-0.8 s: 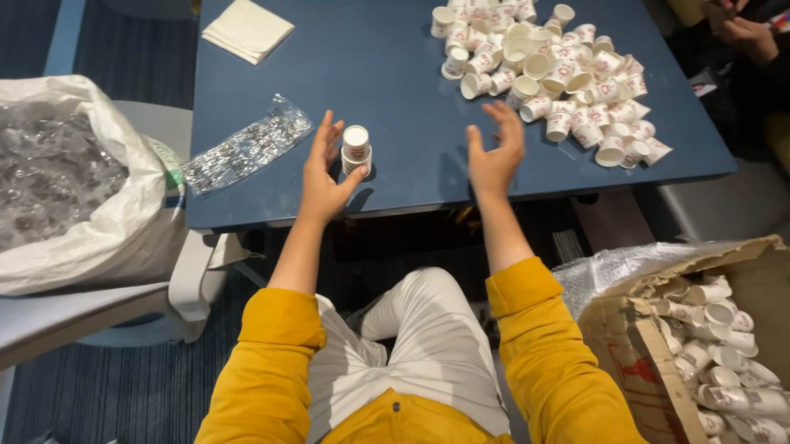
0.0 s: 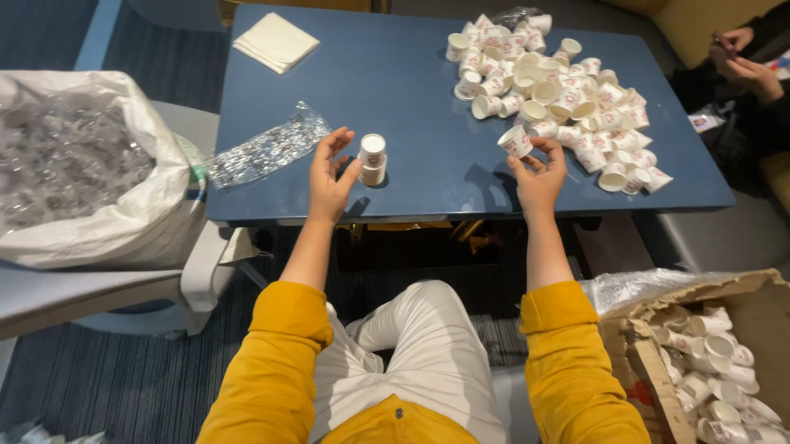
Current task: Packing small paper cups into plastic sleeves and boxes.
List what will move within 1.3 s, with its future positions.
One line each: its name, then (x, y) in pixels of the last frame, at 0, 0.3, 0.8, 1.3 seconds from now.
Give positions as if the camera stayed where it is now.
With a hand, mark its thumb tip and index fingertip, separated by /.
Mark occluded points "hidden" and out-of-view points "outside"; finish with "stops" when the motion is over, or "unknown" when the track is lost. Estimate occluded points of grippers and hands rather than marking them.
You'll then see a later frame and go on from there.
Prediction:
white paper cup with red print: (516, 141) (414, 149) (370, 154) (377, 130)
left hand: (359, 160)/(343, 129) (371, 162)/(355, 127) (382, 155)/(374, 126) (369, 137)/(371, 114)
right hand: (514, 155)/(536, 141) (425, 161)/(428, 136) (374, 166)/(373, 137) (387, 137)/(380, 117)

